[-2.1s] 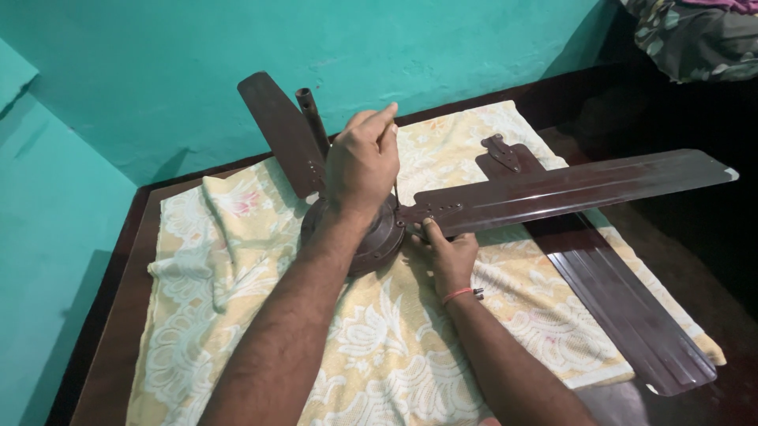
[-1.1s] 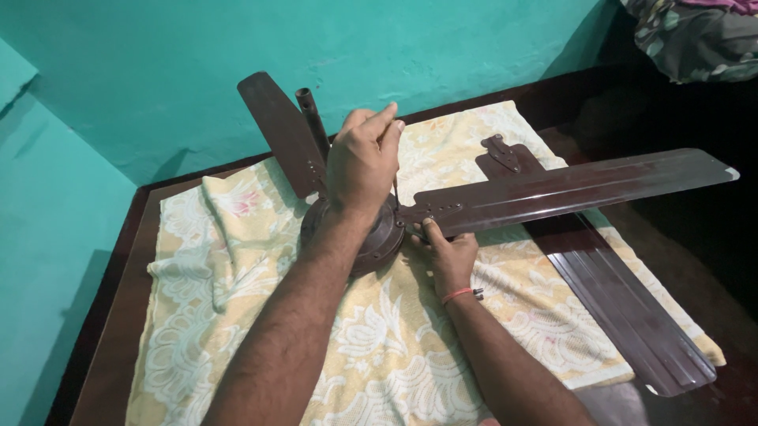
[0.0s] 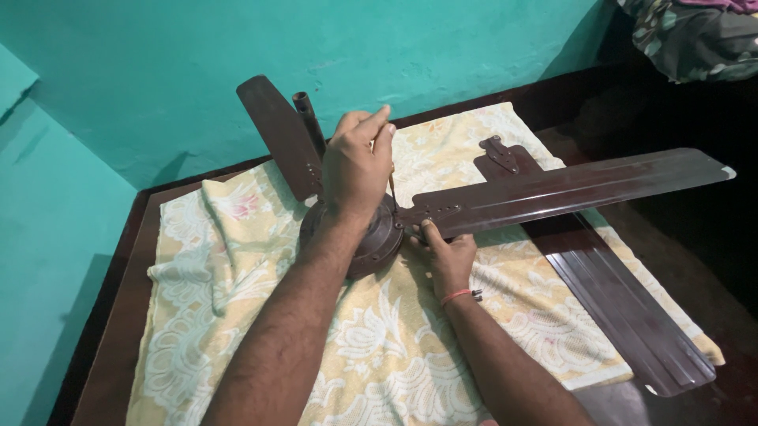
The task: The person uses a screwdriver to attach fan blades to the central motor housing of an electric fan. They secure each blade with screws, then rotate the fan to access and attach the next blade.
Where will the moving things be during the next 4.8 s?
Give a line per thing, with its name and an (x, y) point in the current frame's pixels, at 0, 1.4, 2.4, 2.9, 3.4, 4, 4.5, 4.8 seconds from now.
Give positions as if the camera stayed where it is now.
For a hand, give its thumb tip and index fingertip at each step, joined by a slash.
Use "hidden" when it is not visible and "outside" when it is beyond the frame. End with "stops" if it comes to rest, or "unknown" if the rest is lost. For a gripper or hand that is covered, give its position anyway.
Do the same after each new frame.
yellow-handled screwdriver: (391, 169) (395, 169) (393, 168) (394, 170) (339, 205) (281, 242) (301, 239) (300, 243)
left hand: (389, 129)/(385, 113) (396, 126)/(393, 110) (395, 123)/(389, 104) (396, 127)/(392, 107) (356, 151)/(353, 129) (281, 219)/(259, 196) (304, 231)/(282, 219) (301, 245)/(283, 234)
right hand: (425, 221)/(428, 219) (425, 222)/(426, 220) (426, 222)/(426, 219) (425, 222)/(424, 222) (424, 222)/(413, 237) (474, 263)/(470, 256) (491, 290)/(480, 279) (494, 289)/(481, 278)

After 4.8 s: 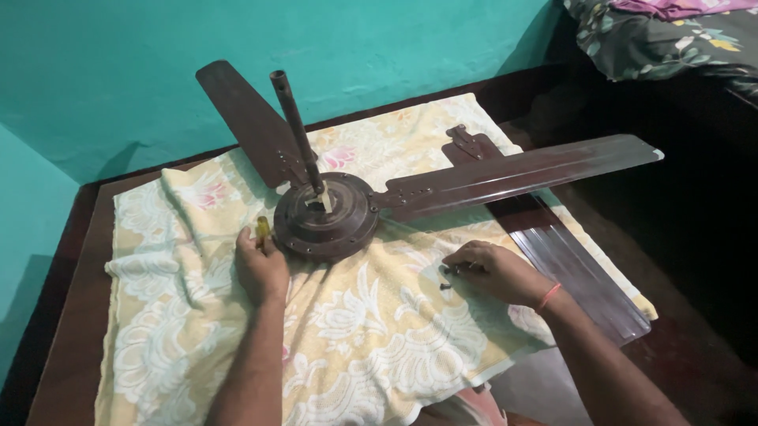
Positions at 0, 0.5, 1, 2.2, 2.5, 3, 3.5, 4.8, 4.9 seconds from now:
yellow-handled screwdriver: (265, 237) (272, 234) (269, 235) (271, 238) (271, 237) (271, 237) (269, 238) (338, 157) (338, 157)
small dark screw: (447, 269) (448, 273) (429, 238) (369, 205) stops
left hand: (266, 238)/(247, 227) (273, 241)/(256, 226) (277, 251)/(258, 230) (275, 249)/(261, 233) (278, 252)/(261, 234) (275, 249)/(261, 234) (274, 247)/(259, 234) (340, 147)/(311, 111) (342, 147)/(311, 111)
right hand: (458, 274)/(447, 264) (459, 279)/(451, 269) (436, 247)/(430, 240) (376, 211)/(375, 203) (376, 214)/(374, 208) (376, 213)/(377, 206) (374, 216)/(375, 211) stops

